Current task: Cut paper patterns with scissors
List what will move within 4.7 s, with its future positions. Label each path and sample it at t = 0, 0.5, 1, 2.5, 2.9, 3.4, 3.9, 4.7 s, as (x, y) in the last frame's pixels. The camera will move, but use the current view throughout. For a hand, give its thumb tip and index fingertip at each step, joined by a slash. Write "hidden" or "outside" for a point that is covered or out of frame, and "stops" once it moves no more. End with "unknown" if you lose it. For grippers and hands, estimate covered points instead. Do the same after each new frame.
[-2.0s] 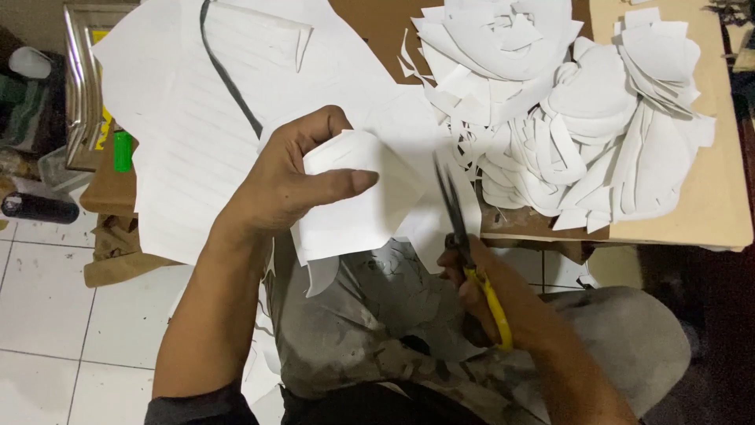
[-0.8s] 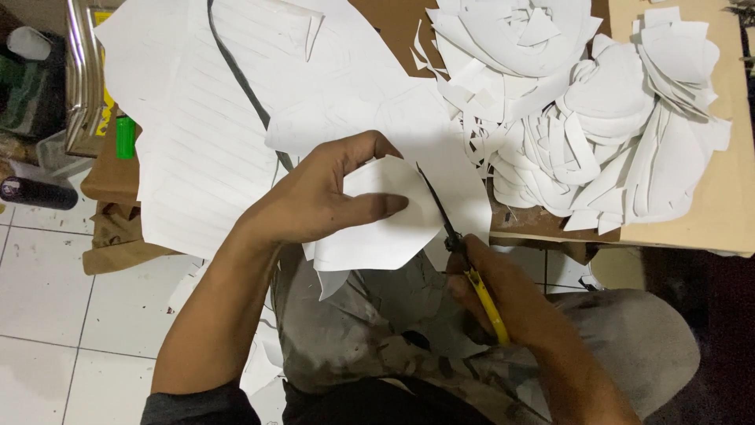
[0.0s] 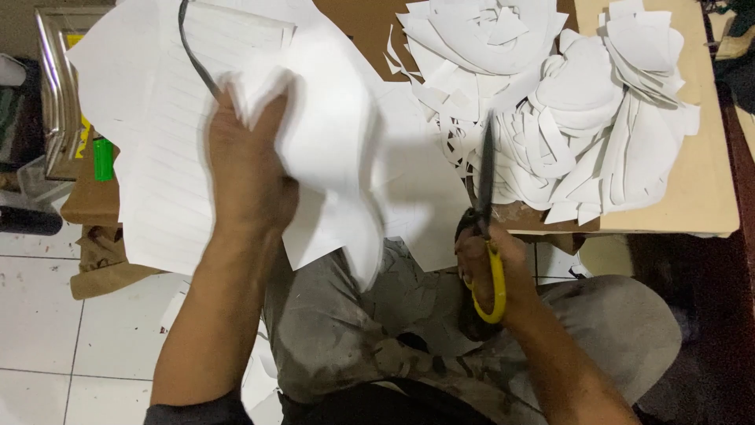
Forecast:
yellow-handled scissors: (483, 224) (522, 198) (506, 198) (455, 240) (452, 241) (454, 238) (436, 253) (437, 253)
small white paper pattern piece: (328, 148) (455, 187) (396, 171) (377, 143) (374, 144) (380, 157) (372, 178) (370, 180)
left hand: (290, 85)/(270, 69) (432, 224)/(415, 207) (403, 200)/(335, 164) (390, 167)/(356, 100) (386, 165)/(352, 97) (387, 170)/(376, 125) (380, 193)/(384, 121) (380, 194)/(381, 119)
right hand: (466, 243)/(459, 252) (508, 220)/(471, 211) (513, 222)/(459, 225) (443, 262)/(431, 249) (438, 262)/(439, 269) (442, 255)/(442, 264) (428, 275)/(422, 268) (427, 274)/(433, 278)

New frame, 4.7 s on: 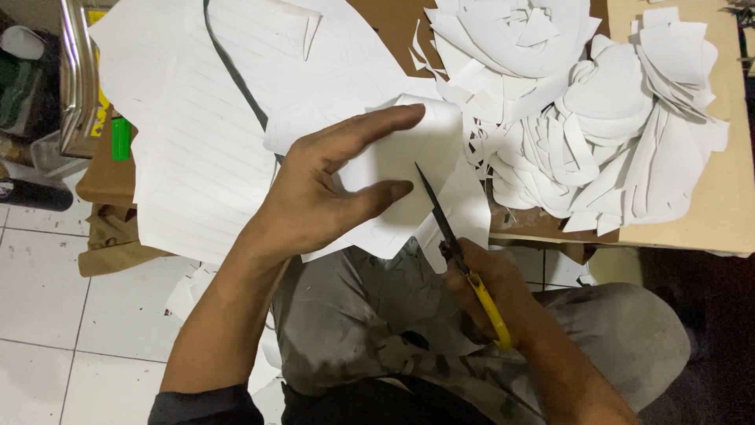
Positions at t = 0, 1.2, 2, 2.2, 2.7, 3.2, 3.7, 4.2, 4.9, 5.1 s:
yellow-handled scissors: (455, 253) (473, 260) (480, 273) (481, 280) (476, 280) (461, 218) (472, 254) stops
small white paper pattern piece: (399, 175) (421, 218) (428, 222) (432, 228) (429, 229) (445, 235) (429, 230) (418, 219) (422, 179) (420, 172)
left hand: (408, 189)/(416, 113) (427, 200)/(426, 133) (423, 194)/(411, 127) (426, 195)/(407, 131) (419, 182)/(404, 132) (437, 203)/(421, 138) (432, 218)/(428, 148) (416, 220)/(423, 167) (423, 206)/(435, 151) (425, 212)/(428, 140)
right hand: (445, 273)/(449, 278) (446, 266)/(431, 268) (452, 285)/(434, 269) (442, 281)/(434, 274) (438, 277)/(442, 278) (463, 236)/(455, 269) (457, 281)/(462, 273) (461, 282)/(468, 285) (480, 284)/(464, 254) (475, 280)/(454, 260)

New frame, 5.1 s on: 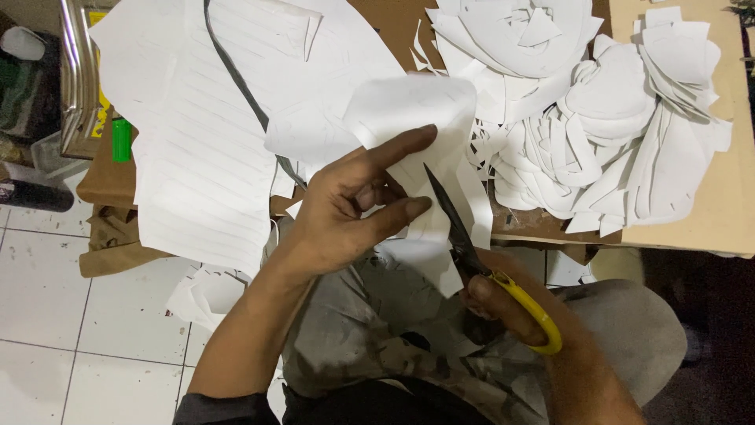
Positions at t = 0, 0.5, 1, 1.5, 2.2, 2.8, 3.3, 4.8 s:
yellow-handled scissors: (470, 257) (475, 253) (476, 254) (471, 257) (466, 251) (472, 249) (466, 245) (469, 237)
small white paper pattern piece: (419, 171) (391, 135) (385, 136) (379, 103) (394, 121) (391, 126) (377, 142) (402, 173)
left hand: (424, 211)/(427, 139) (424, 196)/(407, 142) (426, 199)/(404, 143) (413, 191)/(400, 135) (412, 203)/(409, 141) (406, 192)/(410, 150) (420, 204)/(406, 156) (407, 211)/(401, 153)
right hand: (474, 279)/(454, 259) (472, 277)/(458, 250) (463, 276)/(458, 276) (459, 278)/(474, 285) (458, 284)/(448, 269) (469, 276)/(470, 296) (463, 275)/(463, 289) (458, 263)/(443, 239)

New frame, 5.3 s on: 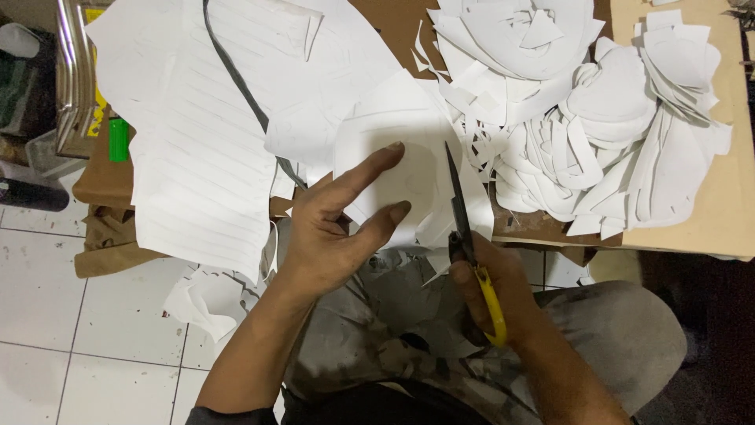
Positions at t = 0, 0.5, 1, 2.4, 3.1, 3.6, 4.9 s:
yellow-handled scissors: (467, 243) (476, 238) (455, 252) (512, 216) (550, 203) (545, 172) (454, 251)
small white paper pattern piece: (395, 171) (394, 182) (381, 212) (164, 199) (116, 315) hidden hidden
large white paper sheet with traced outlines: (309, 130) (309, 130) (309, 130) (309, 130) (309, 130) (364, 181) (387, 124)
left hand: (402, 209)/(394, 151) (398, 206)/(399, 171) (367, 232)/(402, 180) (173, 228)/(149, 184) (95, 319)/(56, 316) (307, 226)/(280, 188) (370, 162)/(344, 80)
right hand: (453, 264)/(456, 271) (467, 260)/(465, 272) (445, 279)/(442, 265) (495, 234)/(494, 264) (532, 223)/(521, 239) (515, 205)/(523, 193) (446, 279)/(433, 271)

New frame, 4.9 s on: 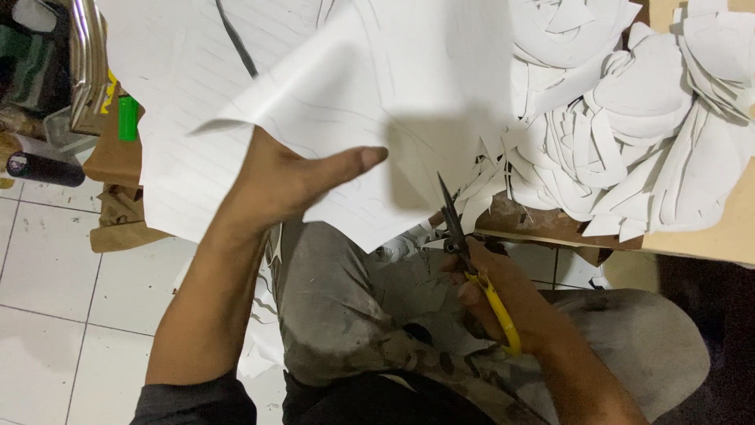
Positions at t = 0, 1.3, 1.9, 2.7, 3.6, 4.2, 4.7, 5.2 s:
yellow-handled scissors: (462, 250) (455, 248) (462, 255) (462, 255) (478, 232) (459, 218) stops
large white paper sheet with traced outlines: (395, 124) (393, 141) (412, 154) (444, 170) (468, 154) (429, 96) (433, 108) (434, 108)
left hand: (378, 158)/(354, 70) (383, 174)/(349, 108) (384, 190)/(365, 105) (405, 200)/(395, 104) (440, 177)/(448, 66) (404, 125)/(388, 55) (414, 153)/(402, 87) (423, 168)/(411, 101)
right hand: (452, 279)/(440, 269) (446, 279)/(440, 281) (453, 282)/(468, 290) (448, 274)/(447, 273) (463, 256)/(465, 265) (450, 240)/(457, 259) (444, 238)/(428, 221) (443, 240)/(431, 248)

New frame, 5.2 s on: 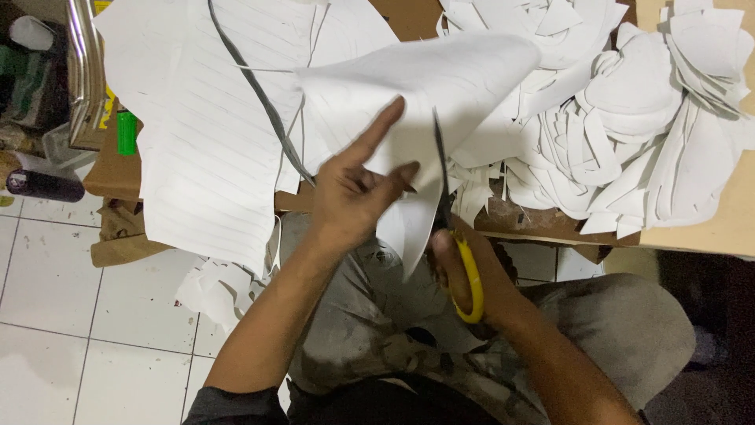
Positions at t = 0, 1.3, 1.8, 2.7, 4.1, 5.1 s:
yellow-handled scissors: (447, 220) (454, 222) (456, 236) (451, 226) (457, 203) (459, 188)
large white paper sheet with traced outlines: (419, 112) (424, 85) (411, 79) (420, 107) (429, 147) (430, 135)
left hand: (412, 172)/(397, 106) (386, 165)/(372, 91) (372, 147)/(358, 93) (397, 179)/(383, 103) (377, 166)/(388, 143) (394, 133)/(388, 18)
right hand: (434, 242)/(424, 250) (443, 241)/(437, 257) (442, 253)/(453, 257) (439, 244)/(435, 247) (447, 224)/(456, 227) (446, 218)/(463, 219)

